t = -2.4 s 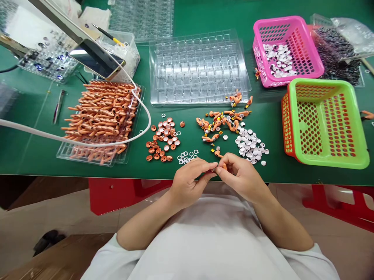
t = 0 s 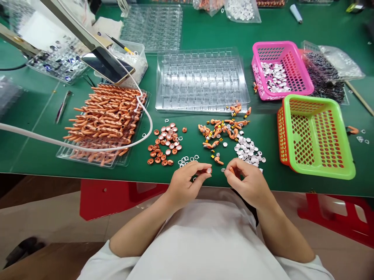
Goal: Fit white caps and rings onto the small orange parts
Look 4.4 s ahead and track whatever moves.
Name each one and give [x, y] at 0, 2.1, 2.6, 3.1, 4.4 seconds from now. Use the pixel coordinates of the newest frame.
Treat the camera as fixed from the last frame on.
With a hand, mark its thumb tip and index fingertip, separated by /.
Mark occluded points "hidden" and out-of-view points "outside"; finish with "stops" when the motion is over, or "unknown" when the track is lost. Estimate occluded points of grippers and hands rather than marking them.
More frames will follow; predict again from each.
metal tweezers: [63, 107] [8, 108] outside outside [293, 187]
small round orange cap: [209, 170] hidden hidden hidden [241, 171]
small white disc cap: [209, 170] hidden hidden hidden [240, 170]
left hand: [209, 174]/[214, 169] [18, 105]/[16, 103] unknown

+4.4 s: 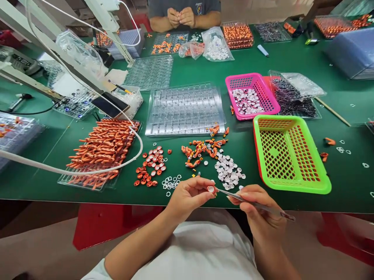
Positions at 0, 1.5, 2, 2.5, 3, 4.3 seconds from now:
metal tweezers: [254, 204] [241, 207] [244, 213] [242, 208] [239, 210] [245, 213]
small round orange cap: [211, 190] [206, 195] [206, 195] [205, 195] [205, 198] [203, 194]
small white disc cap: [210, 188] [206, 195] [206, 194] [205, 195] [205, 197] [203, 192]
left hand: [215, 195]/[215, 186] [206, 198]/[210, 192] [207, 198]/[209, 191] [204, 198]/[209, 193] [205, 200]/[208, 197] [205, 196]/[206, 190]
right hand: [243, 206]/[246, 198] [225, 207]/[224, 198] [227, 211]/[229, 202] [225, 209]/[226, 199] [222, 209]/[221, 201] [231, 213]/[234, 204]

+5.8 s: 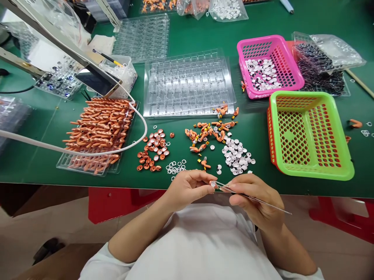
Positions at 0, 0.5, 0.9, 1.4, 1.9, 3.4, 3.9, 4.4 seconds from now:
metal tweezers: [254, 198] [253, 187] [251, 183] [270, 176] [245, 117] [240, 126] stops
small round orange cap: [213, 184] [213, 190] [214, 192] [211, 182] [206, 174] [207, 178] [208, 178] [210, 181]
small white disc cap: [213, 184] [213, 189] [214, 192] [211, 181] [206, 173] [208, 176] hidden hidden
left hand: [215, 189]/[217, 181] [214, 194]/[219, 187] [214, 199]/[220, 194] [214, 185]/[215, 180] [210, 178]/[210, 172] [207, 181]/[212, 176] [207, 180]/[213, 176] [208, 183]/[215, 179]
right hand: [231, 200]/[231, 188] [234, 191]/[231, 189] [236, 187]/[233, 187] [263, 174]/[255, 174] [244, 128]/[249, 125] [215, 181]/[209, 177] [214, 180]/[210, 178] [216, 182]/[214, 184]

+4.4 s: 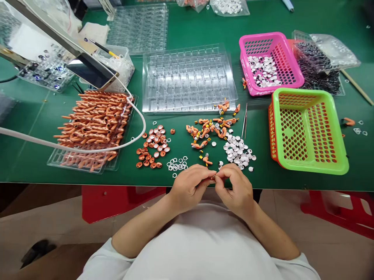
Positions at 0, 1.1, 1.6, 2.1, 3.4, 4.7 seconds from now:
small round orange cap: [213, 177] [213, 177] [212, 180] [211, 173] [217, 185] [212, 178]
left hand: [211, 179]/[219, 175] [211, 180]/[218, 176] [212, 184]/[216, 180] [212, 179]/[213, 171] [213, 189]/[220, 184] [212, 179]/[215, 177]
right hand: [219, 178]/[218, 180] [219, 176]/[217, 180] [221, 176]/[220, 180] [222, 172]/[223, 178] [222, 170]/[221, 174] [218, 173]/[216, 178]

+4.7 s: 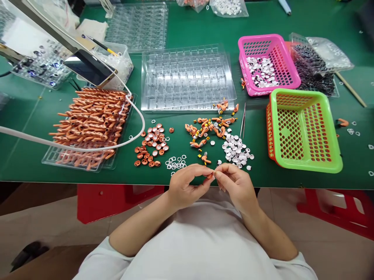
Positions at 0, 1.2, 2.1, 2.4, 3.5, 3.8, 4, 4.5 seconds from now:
small round orange cap: [210, 176] [209, 171] [209, 169] [208, 164] [207, 172] stops
small white disc cap: hidden [220, 172] [221, 170] [221, 173] [223, 183] [222, 185] [222, 184] [242, 173]
left hand: [211, 178]/[214, 175] [211, 177]/[212, 168] [210, 174]/[212, 166] [208, 169]/[211, 161] [211, 176]/[211, 168] stops
right hand: [217, 172]/[215, 176] [224, 169]/[225, 176] [223, 167]/[224, 174] [225, 167]/[225, 173] [228, 184]/[228, 186] [226, 185]/[225, 187] [227, 184]/[226, 187] [248, 167]/[247, 173]

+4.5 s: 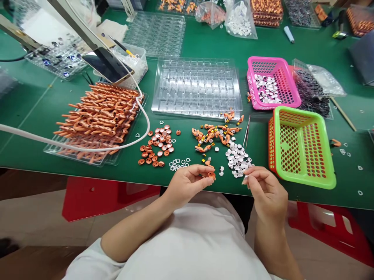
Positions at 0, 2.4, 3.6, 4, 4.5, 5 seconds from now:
small round orange cap: [212, 176] [43, 130] stops
small white disc cap: [244, 180] hidden [226, 183] [224, 181] [227, 183] [224, 182]
small round orange cap: hidden hidden [158, 154] [185, 165] [218, 178] [217, 177]
left hand: [214, 181]/[214, 172] [69, 158]/[67, 148] [163, 154]/[163, 153] [184, 169]/[187, 165] [218, 183]/[219, 178] [218, 182]/[218, 176]

